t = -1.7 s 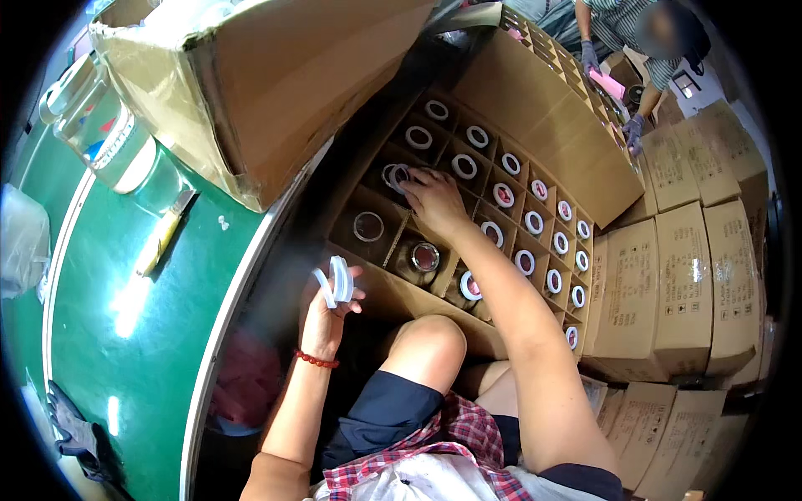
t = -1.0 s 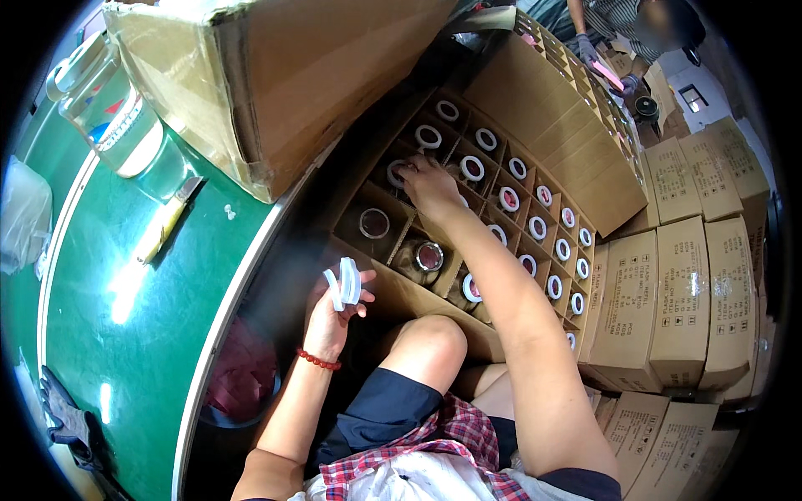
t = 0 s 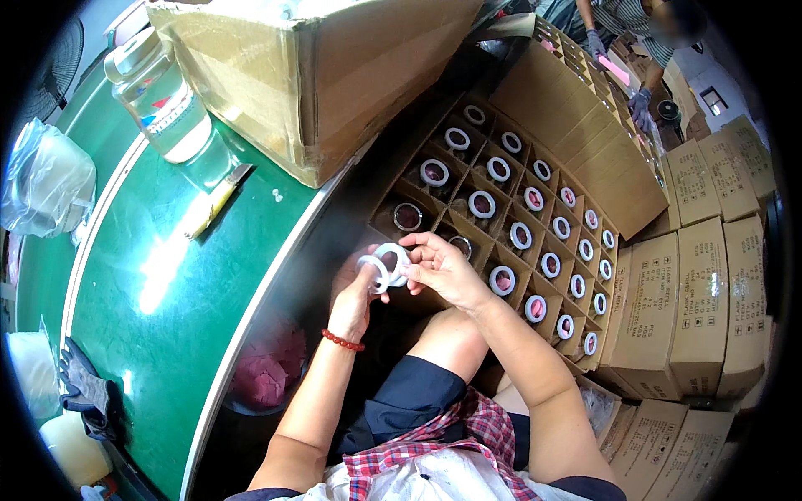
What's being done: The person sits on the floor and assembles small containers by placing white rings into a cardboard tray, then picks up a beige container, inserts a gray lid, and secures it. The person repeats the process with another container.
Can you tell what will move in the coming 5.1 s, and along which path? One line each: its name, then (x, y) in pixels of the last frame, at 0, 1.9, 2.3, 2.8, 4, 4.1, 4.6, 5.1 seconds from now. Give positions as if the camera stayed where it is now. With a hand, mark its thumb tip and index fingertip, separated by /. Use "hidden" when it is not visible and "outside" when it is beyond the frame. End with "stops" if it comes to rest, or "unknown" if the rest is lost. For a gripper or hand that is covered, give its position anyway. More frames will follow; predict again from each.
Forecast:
stack of white rings: (373, 273) (380, 268) (399, 266) (401, 263) (373, 276) (400, 289) (431, 291) (431, 290)
white plastic ring: (392, 263) (403, 214) (407, 214) (405, 216) (414, 217) stops
left hand: (370, 260)/(378, 248) (373, 261)/(371, 256) (388, 259)/(390, 248) (390, 255)/(395, 245) (388, 263)/(395, 257) (404, 275)/(410, 259) (435, 276)/(446, 255) (434, 276)/(450, 259)
right hand: (404, 267)/(398, 243) (411, 230)/(410, 218) (417, 238)/(411, 228) (425, 232)/(420, 217) (465, 261)/(465, 250) (465, 265)/(462, 254) (491, 260)/(485, 249) (491, 232)/(484, 210)

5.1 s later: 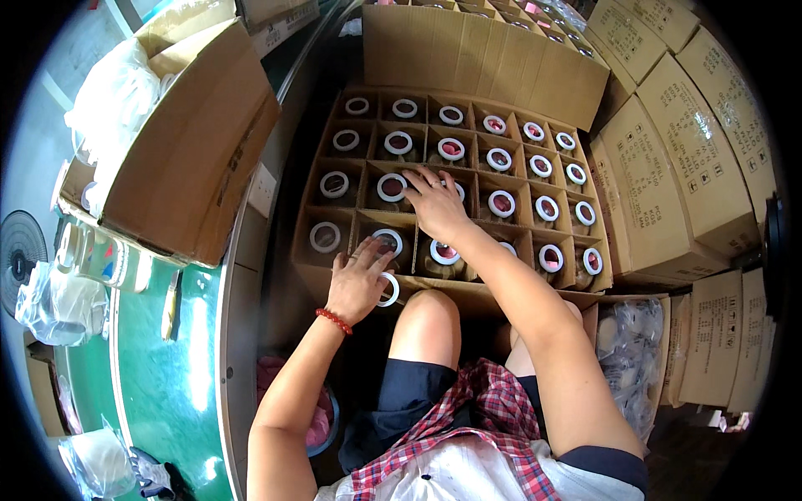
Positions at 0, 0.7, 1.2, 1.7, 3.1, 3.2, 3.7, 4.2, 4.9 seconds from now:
stack of white rings: (386, 289) (242, 187) hidden hidden hidden hidden hidden hidden hidden
bunch of clear plastic bags: (629, 357) (629, 357) (629, 357) (629, 357) (629, 357) (629, 357) (627, 402) (626, 402) (615, 380)
left hand: (383, 276)/(391, 253) (236, 157)/(238, 110) (594, 457)/(615, 452) outside (599, 426)/(618, 404) (597, 414)/(613, 393) (580, 402)/(594, 388) (598, 400)/(606, 400) (650, 307)/(655, 295)
right hand: (424, 205)/(407, 189) (409, 214)/(398, 199) (335, 359)/(323, 355) (486, 405)/(482, 397) (578, 466)/(582, 461) (606, 459)/(609, 456) (612, 422)/(624, 412) (619, 411)/(620, 408) (657, 395)/(668, 385)

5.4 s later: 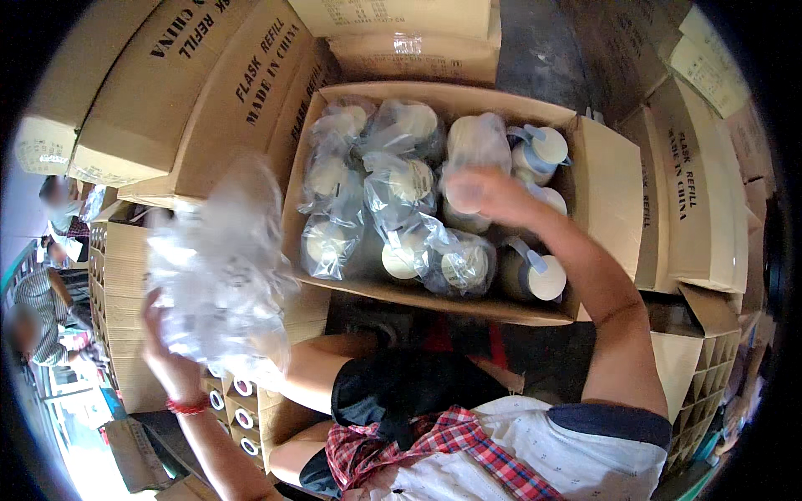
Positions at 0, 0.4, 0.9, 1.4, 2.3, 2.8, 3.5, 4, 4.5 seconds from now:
bunch of clear plastic bags: (223, 276) (239, 289) (255, 297) (250, 293) (274, 281) (202, 330) (199, 368) (196, 371) (229, 306)
left hand: (185, 330)/(158, 301) (262, 338)/(269, 315) (284, 347)/(284, 289) (294, 341)/(269, 284) (282, 320)/(273, 301) (150, 397)/(148, 391) (175, 426)/(165, 418) (187, 417)/(162, 404) (192, 388)/(159, 351)
right hand: (460, 201)/(452, 183) (426, 258)/(421, 252) (407, 222)/(387, 211) (404, 175)/(390, 145) (281, 304)/(278, 297) (354, 172)/(328, 145) (331, 127)/(337, 123) (365, 219)/(344, 192) (171, 377)/(158, 364)

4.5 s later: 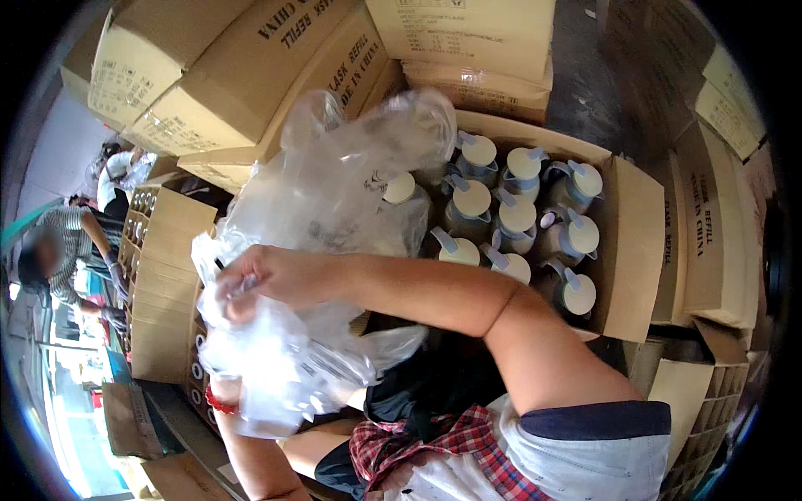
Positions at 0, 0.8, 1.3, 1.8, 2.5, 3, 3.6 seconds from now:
bunch of clear plastic bags: (307, 269) (264, 377) (240, 419) (276, 399) (303, 246) (316, 234) (289, 235)
left hand: (244, 343)/(212, 304) (280, 353)/(265, 327) (260, 346)/(251, 314) (267, 316)/(266, 296) (258, 219)/(259, 217) (281, 253)/(260, 227) (286, 242)/(282, 238)
right hand: (238, 318)/(221, 306) (254, 332)/(206, 273) (295, 252)/(204, 241) (303, 428)/(226, 275) (284, 218)/(269, 192) (350, 240)/(347, 227) (227, 223)/(224, 218)

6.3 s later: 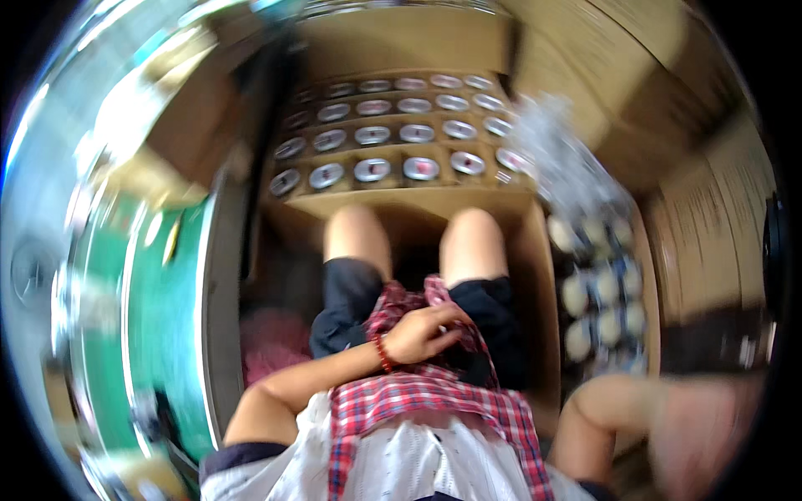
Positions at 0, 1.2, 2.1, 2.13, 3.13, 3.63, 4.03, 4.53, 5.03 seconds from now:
beige flask shell: hidden (564, 267) (393, 272) (393, 270) (402, 251) stops
round gray lid: hidden (514, 215) (382, 222) (384, 219) (386, 174) (362, 117) (356, 113) (370, 112) (334, 130)
left hand: (457, 333)/(466, 321) (439, 251)/(441, 194) (342, 173)/(394, 175) (343, 174)/(391, 175) (368, 185)/(377, 171) (356, 131)/(363, 130) (353, 128)/(360, 125) (366, 133)/(367, 124) (320, 157)/(320, 145)

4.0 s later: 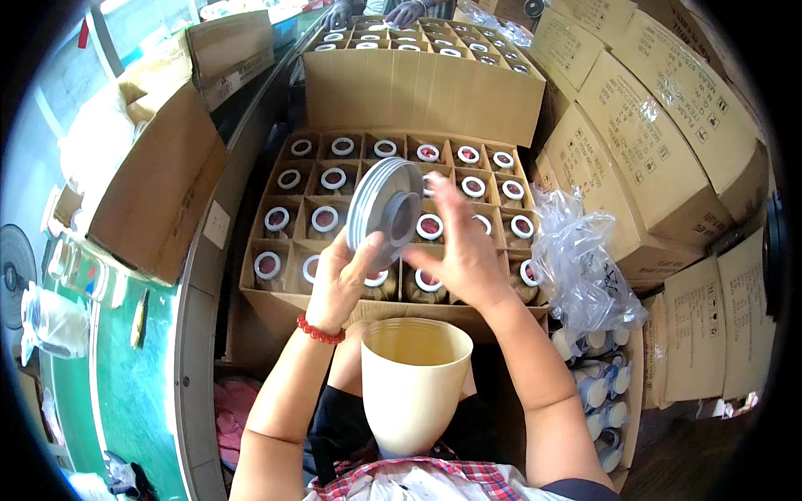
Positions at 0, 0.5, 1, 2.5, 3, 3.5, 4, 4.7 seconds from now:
round gray lid: (385, 210) (405, 217) (349, 219) (289, 226) (284, 228) (332, 209) (270, 254) (287, 261)
silver glass flask liner: (530, 276) (530, 276) hidden (398, 216) (375, 224) (411, 280) (408, 336) (408, 357)
left hand: (378, 237)/(386, 226) (395, 250)/(395, 230) (325, 257)/(328, 238) (333, 213)/(384, 195) (325, 213)/(367, 195) (362, 227)/(397, 231) (296, 271)/(329, 260) (270, 298)/(281, 285)
right hand: (410, 240)/(432, 177) (412, 247)/(445, 187) (476, 254)/(480, 232) (414, 257)/(400, 215) (394, 297)/(382, 245) (415, 232)/(397, 235) (421, 347)/(403, 315) (408, 352)/(406, 319)

